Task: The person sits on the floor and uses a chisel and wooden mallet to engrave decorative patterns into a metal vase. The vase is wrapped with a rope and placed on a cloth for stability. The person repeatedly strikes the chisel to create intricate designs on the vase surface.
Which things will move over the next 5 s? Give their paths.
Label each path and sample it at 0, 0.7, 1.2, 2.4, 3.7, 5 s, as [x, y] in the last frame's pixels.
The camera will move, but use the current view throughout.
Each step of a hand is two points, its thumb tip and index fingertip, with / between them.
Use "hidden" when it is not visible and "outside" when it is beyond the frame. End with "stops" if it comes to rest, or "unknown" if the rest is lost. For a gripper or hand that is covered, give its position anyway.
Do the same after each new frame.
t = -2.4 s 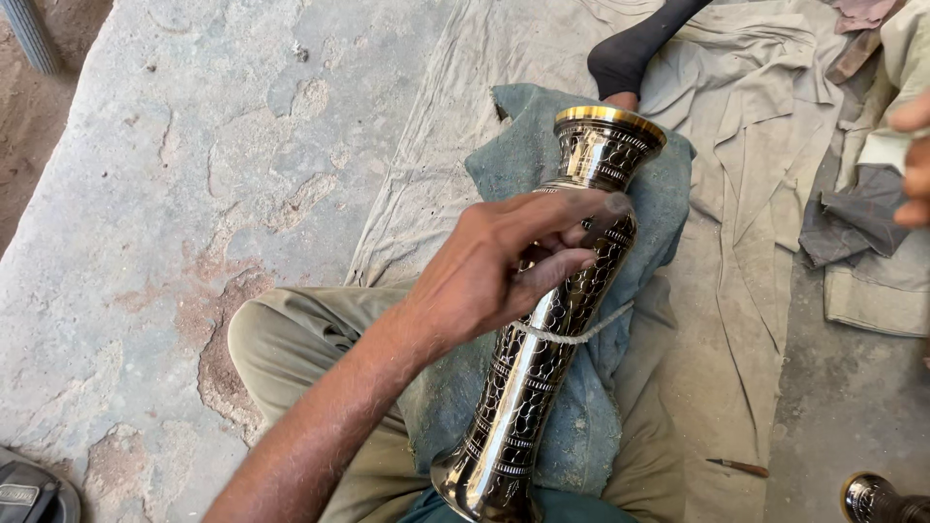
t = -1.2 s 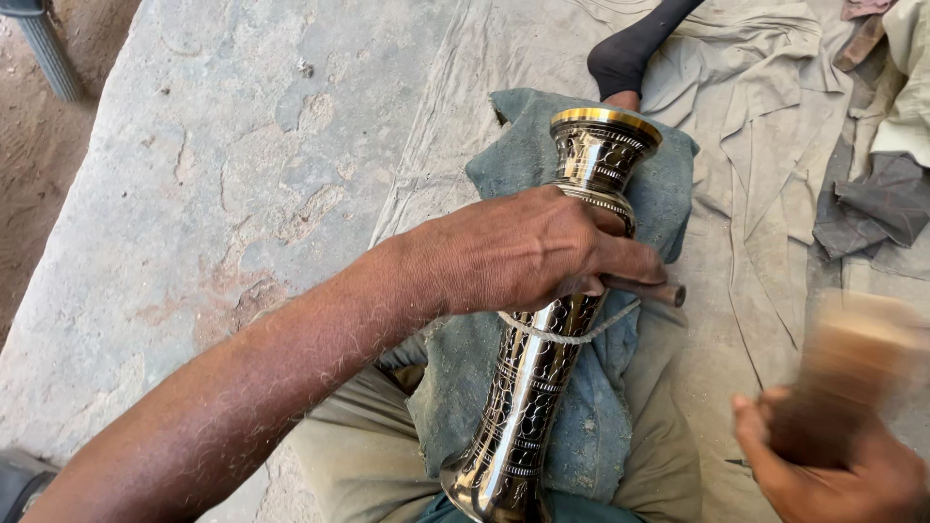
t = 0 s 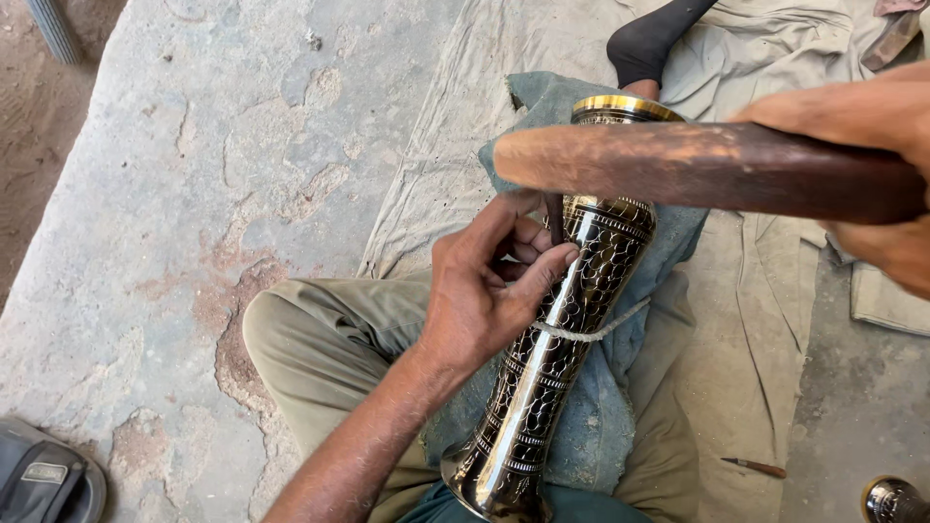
small metal chisel: [555, 221] [604, 206] [636, 243] [624, 245] [571, 221] [685, 298]
wooden mallet stick: [712, 169] [878, 112] [778, 261] [768, 256] [907, 324] [761, 383]
left hand: [568, 254]/[547, 196] [599, 257]/[606, 183] [617, 272]/[650, 213] [608, 275]/[638, 213] [584, 264]/[569, 205] [641, 290]/[700, 292]
right hand: [770, 206]/[792, 191] [793, 222]/[811, 195] [783, 329]/[801, 293] [826, 325]/[822, 282] [804, 222]/[820, 171] [694, 428]/[718, 414]

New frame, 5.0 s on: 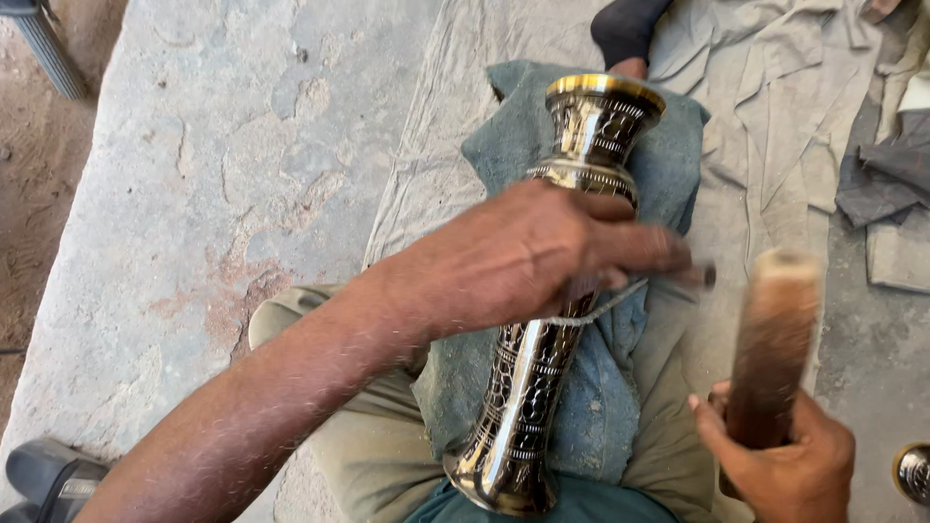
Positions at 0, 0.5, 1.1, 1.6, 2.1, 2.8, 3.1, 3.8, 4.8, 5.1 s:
engraved metal vase with gold rim: [549, 320] [549, 320] [549, 320] [549, 320] [549, 320] [555, 295] [567, 292] [554, 303] [511, 301] [530, 288]
small metal chisel: [671, 273] [615, 233] [564, 231] [592, 226] [647, 284] hidden hidden hidden hidden [507, 418]
wooden mallet stick: [770, 356] [897, 198] [849, 100] [842, 127] [838, 352] [738, 409] [748, 380] [779, 488] [861, 418] [701, 363]
left hand: [627, 269]/[687, 265] [601, 265]/[618, 209] [571, 269]/[558, 212] [586, 272]/[586, 211] [614, 300]/[653, 267] outside outside/[658, 519] outside [514, 500]/[522, 499] [510, 445]/[504, 430]
right hand: [704, 407]/[727, 391] [791, 328]/[822, 292] [779, 207]/[816, 147] [779, 265]/[813, 205] [761, 389]/[748, 361] [703, 408]/[709, 396] [689, 409]/[709, 387] outside/[695, 492] [827, 442]/[765, 355] [654, 421]/[626, 374]

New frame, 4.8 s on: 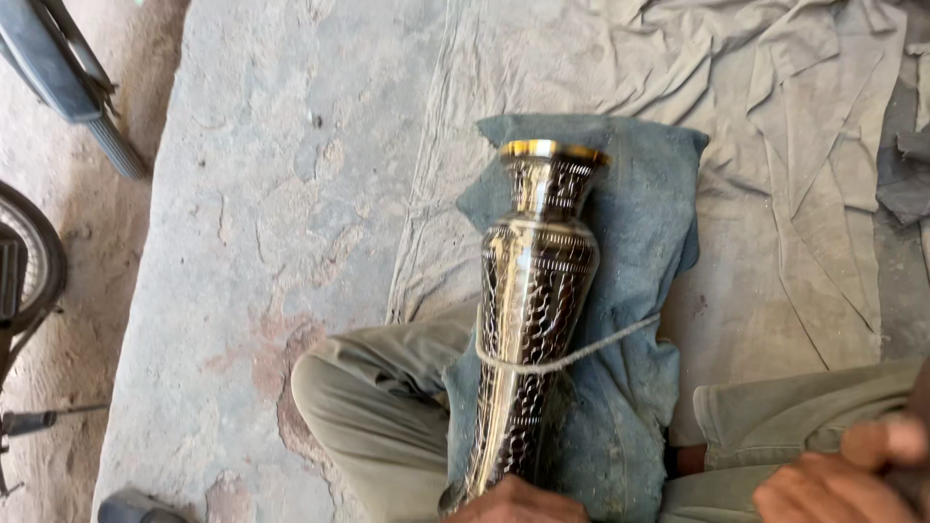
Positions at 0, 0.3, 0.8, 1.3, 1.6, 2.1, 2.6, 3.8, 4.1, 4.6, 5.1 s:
engraved metal vase with gold rim: [526, 334] [534, 330] [560, 327] [620, 338] [626, 342] [611, 334] [585, 345] stops
small metal chisel: hidden [526, 458] [514, 361] [632, 437] [606, 403] [569, 353] [702, 252] [725, 309] [710, 272] [654, 227] [576, 229]
wooden mallet stick: [915, 443] [735, 383] [727, 382] [775, 381] [747, 412] [766, 375] [908, 392] [871, 468] outside outside outside
left hand: outside [530, 488]/[525, 470] [543, 391]/[533, 368] [643, 489]/[637, 432] [566, 493]/[581, 479] [585, 411]/[579, 385] [665, 276]/[699, 244] [699, 258]/[711, 273] [667, 248]/[726, 237] [643, 268]/[657, 207] [600, 257]/[570, 208]
right hand: [879, 470]/[799, 375] [690, 448]/[656, 399] [654, 461]/[661, 404] [705, 471]/[715, 405] [718, 499]/[688, 444] [718, 461]/[720, 402] [834, 515]/[806, 391] [734, 440]/[758, 442] [840, 446]/[825, 431] [864, 318]/[884, 273] [888, 206]/[911, 151]

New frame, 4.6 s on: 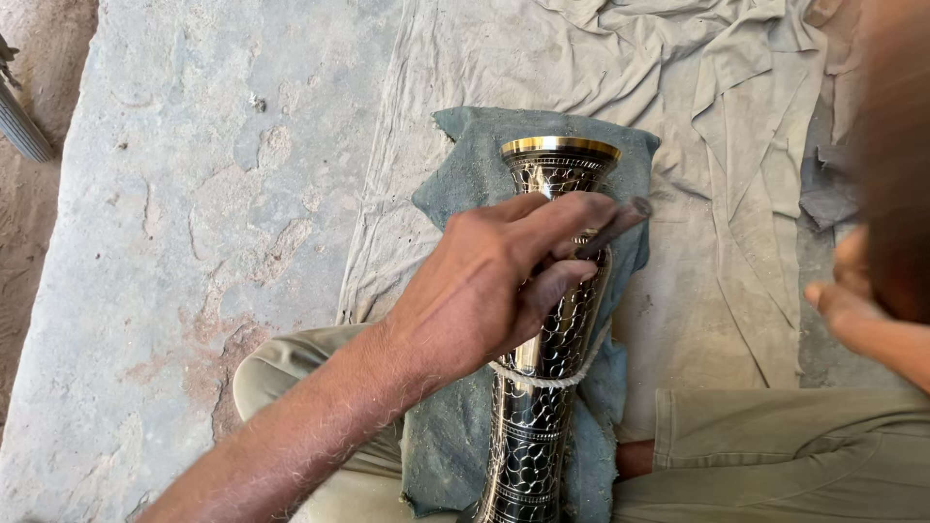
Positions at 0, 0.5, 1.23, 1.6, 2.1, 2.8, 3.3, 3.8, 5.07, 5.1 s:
small metal chisel: [610, 230] [534, 230] [662, 278] [662, 322] [656, 302] [597, 234] [525, 244] [592, 224] [634, 255] [636, 259]
wooden mallet stick: [897, 167] [865, 59] [829, 335] [788, 437] [822, 474] [765, 144] [829, 42] [898, 353] [886, 361] [891, 349]
left hand: [600, 271]/[613, 209] [557, 258]/[528, 208] [622, 266]/[671, 251] [659, 277]/[694, 301] [635, 295]/[697, 284] [588, 272]/[594, 208] [551, 268]/[517, 220] [589, 270]/[586, 203] [612, 288]/[634, 231] [611, 289]/[634, 235]
right hand: [788, 316]/[805, 275] [810, 214]/[830, 165] [729, 431]/[745, 399] [665, 445]/[698, 429] [713, 428]/[749, 417] [786, 262]/[821, 208] [767, 166]/[811, 87] [819, 164]/[873, 102] [798, 359]/[818, 333] [795, 367]/[814, 335]

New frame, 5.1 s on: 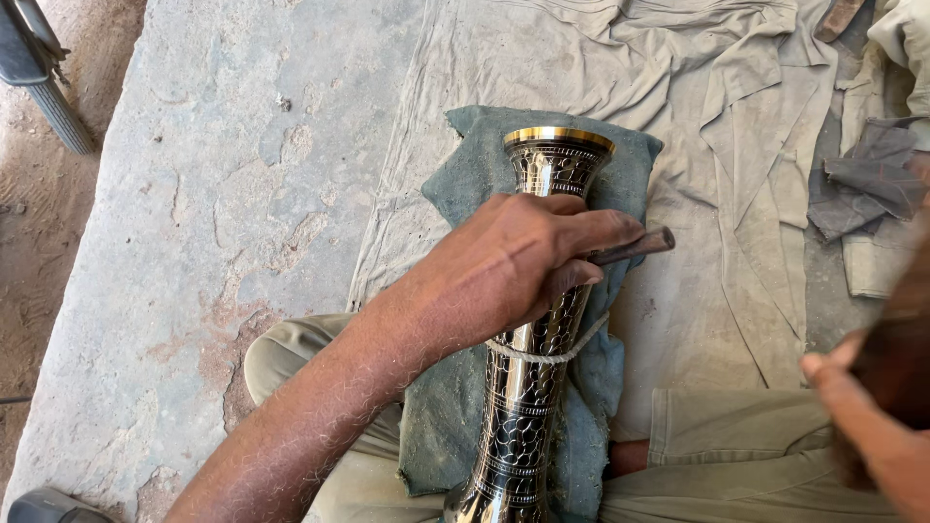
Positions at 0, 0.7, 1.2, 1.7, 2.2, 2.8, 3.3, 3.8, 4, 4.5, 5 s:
small metal chisel: [631, 248] [623, 209] [543, 196] [553, 192] [598, 198] [606, 199] [550, 188] [610, 209] [626, 235] [548, 196] [536, 210]
wooden mallet stick: [894, 356] [874, 288] [798, 58] outside outside [879, 84] [848, 14] [765, 213] [773, 260] [908, 255] [668, 93]
left hand: [606, 276]/[630, 226] [593, 246]/[622, 185] [561, 237]/[543, 180] [570, 234]/[556, 173] [594, 240]/[609, 170] [597, 233]/[609, 172] [566, 235]/[549, 169] [597, 249]/[607, 190] [607, 265]/[635, 222] [561, 237]/[556, 179] [559, 242]/[530, 194]
right hand: [797, 372]/[817, 341] [788, 328]/[824, 282] [811, 190]/[794, 123] [826, 201]/[848, 132] [834, 284]/[857, 265] [844, 221]/[859, 178] [880, 139]/[897, 62] [831, 278]/[835, 238] [799, 313]/[825, 279] [786, 305]/[810, 286] [814, 143]/[768, 102]

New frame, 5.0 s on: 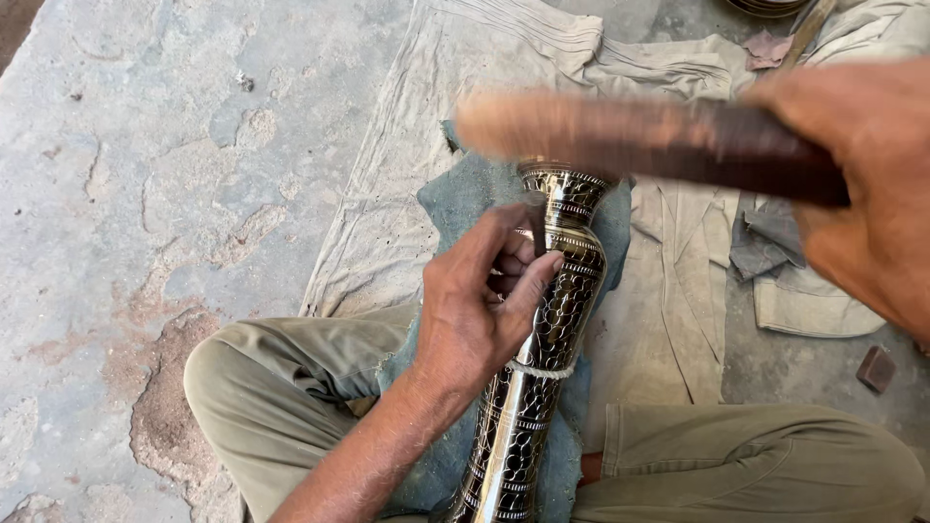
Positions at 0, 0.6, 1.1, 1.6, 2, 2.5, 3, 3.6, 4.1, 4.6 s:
engraved metal vase with gold rim: [538, 349] [538, 349] [538, 349] [538, 349] [538, 349] [538, 349] [538, 349] [538, 349] [514, 343] [509, 346]
small metal chisel: [539, 231] [526, 234] [603, 248] [628, 289] [616, 247] [588, 232] [550, 223] [436, 290] [495, 510] [507, 245]
wooden mallet stick: [661, 141] [836, 87] [868, 250] [742, 327] [803, 361] [876, 207] [789, 119] [711, 227] [588, 408] [658, 378]
left hand: [558, 264]/[535, 215] [552, 262]/[522, 217] [591, 279]/[595, 223] [605, 308]/[647, 273] [601, 279]/[637, 234] [580, 271]/[595, 217] [557, 268]/[549, 208] [473, 325]/[455, 305] [510, 522]/[507, 493] [513, 286]/[508, 256]
right hand: [776, 202]/[745, 163] [767, 178]/[770, 130] [807, 286]/[837, 282] [747, 373]/[771, 354] [710, 368]/[727, 366] [793, 309]/[798, 286] [790, 227]/[774, 184] [686, 347]/[702, 310] [553, 495]/[550, 449] [618, 441]/[627, 406]

